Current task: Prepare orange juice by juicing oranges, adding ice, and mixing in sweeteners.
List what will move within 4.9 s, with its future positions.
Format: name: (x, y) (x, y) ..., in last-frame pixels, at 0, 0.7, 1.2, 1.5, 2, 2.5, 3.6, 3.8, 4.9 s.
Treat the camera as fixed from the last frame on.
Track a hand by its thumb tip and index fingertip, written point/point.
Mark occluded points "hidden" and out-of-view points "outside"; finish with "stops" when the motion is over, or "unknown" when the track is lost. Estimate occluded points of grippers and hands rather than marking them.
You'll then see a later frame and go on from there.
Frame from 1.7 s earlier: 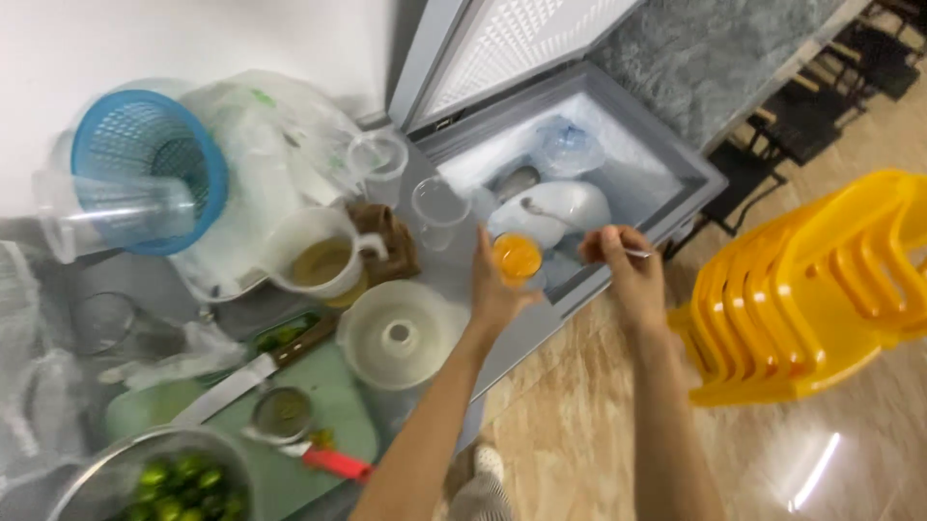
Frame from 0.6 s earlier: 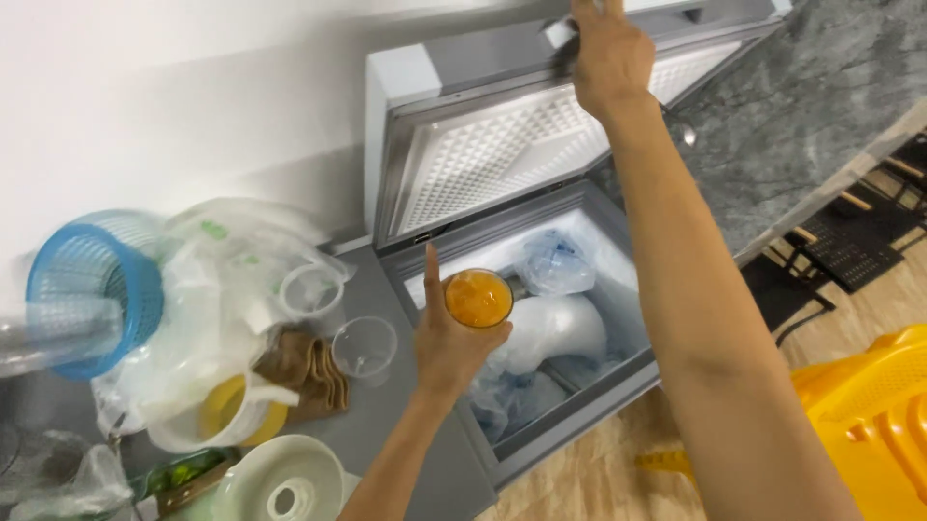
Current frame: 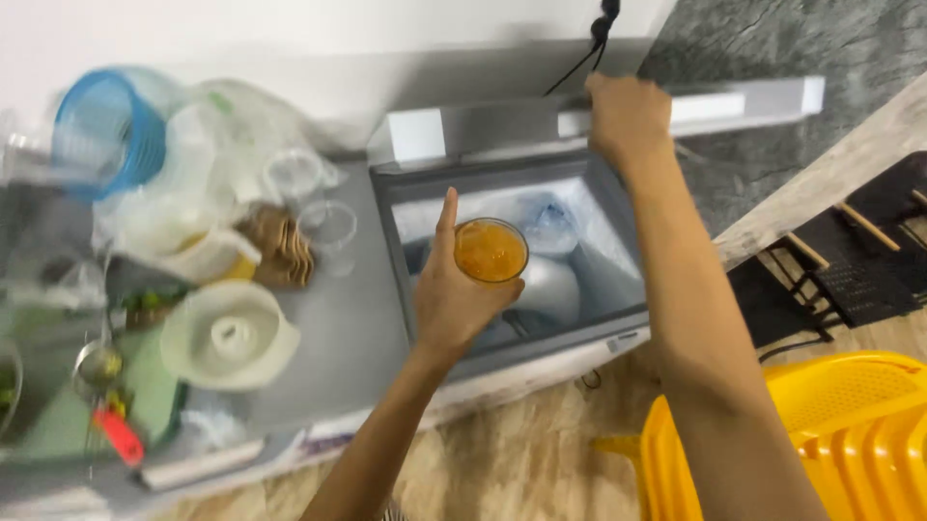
glass of orange juice: (490, 252) (525, 387) (366, 460) outside hidden hidden hidden hidden hidden
long metal spoon: (695, 156) (578, 280) (469, 395) outside hidden hidden hidden hidden hidden
grey chest freezer lid: (594, 123) (544, 240) (525, 258) (525, 258) hidden hidden hidden hidden hidden
left hand: (519, 288)/(444, 193) (555, 402)/(468, 337) (414, 453)/(280, 423) outside unknown
right hand: (607, 119)/(595, 95) (550, 343)/(555, 339) (389, 351)/(390, 365) outside unknown

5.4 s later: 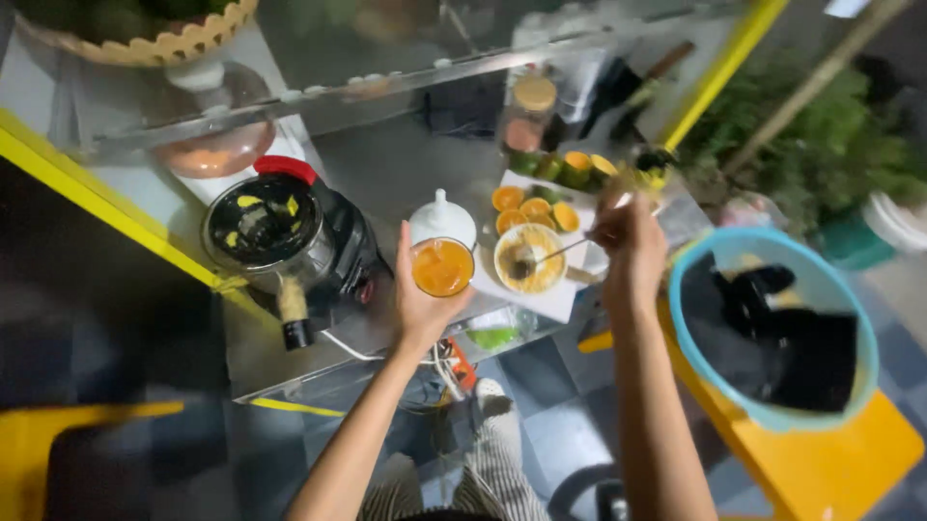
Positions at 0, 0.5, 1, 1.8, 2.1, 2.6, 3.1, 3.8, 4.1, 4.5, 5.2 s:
glass of orange juice: (442, 268) (420, 215) (427, 212) (436, 214) (435, 222) (440, 210) (436, 222) stops
long metal spoon: (553, 255) (445, 196) hidden hidden hidden (570, 141) (543, 177) (528, 155) (521, 144) (510, 127) (495, 168)
white plastic funnel: (442, 223) (451, 229) (432, 228) (397, 199) stops
clear jar of pink salt: (524, 123) (524, 123) (524, 123) (519, 114) (522, 128) (510, 112) (470, 183) (471, 184) (465, 185) (471, 187) (474, 197)
round wooden jar lid: (535, 93) (535, 93) (535, 93) (529, 78) (530, 91) (512, 82) (470, 162) (523, 159) (522, 177) stops
left hand: (469, 286)/(400, 227) (451, 218)/(375, 183) (455, 211)/(384, 180) (462, 217)/(403, 183) (462, 224)/(402, 192) (471, 212)/(404, 171) (492, 231)/(474, 201) (505, 211)/(466, 197) (480, 192)/(443, 207) (474, 200)/(443, 207) (489, 217)/(448, 211)
right hand: (641, 203)/(611, 214) (448, 196)/(448, 192) (470, 262)/(465, 236) (516, 126)/(539, 102) (523, 123)/(536, 115) (498, 118)/(510, 99) (466, 198)/(478, 141) (508, 148)/(512, 157) (531, 174)/(544, 174) (549, 96)/(538, 127) (486, 162)/(487, 175)

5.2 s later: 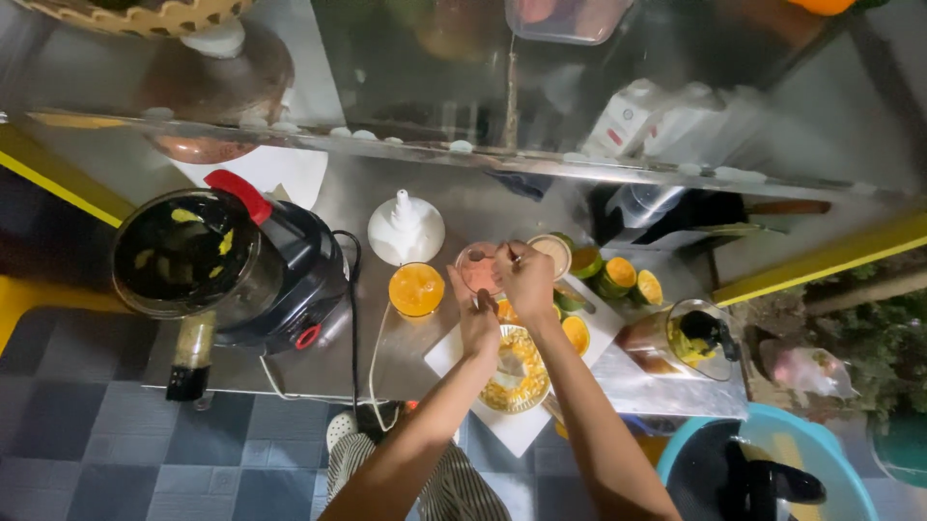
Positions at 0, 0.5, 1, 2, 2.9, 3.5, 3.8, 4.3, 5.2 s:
long metal spoon: (510, 256) (503, 257) (509, 277) (524, 268) (437, 293) (435, 292) (438, 287) (436, 292) (438, 285)
clear jar of pink salt: (479, 269) (481, 269) (485, 268) (477, 257) (464, 247) stops
left hand: (488, 298)/(448, 271) (486, 293)/(448, 264) (487, 283)/(450, 261) (471, 299)/(443, 250) (427, 321)/(395, 228) (420, 315)/(392, 227) stops
right hand: (502, 246)/(498, 260) (503, 241)/(501, 254) (550, 252)/(529, 267) (592, 251)/(559, 272) (448, 285)/(454, 283) (444, 291)/(447, 285) stops

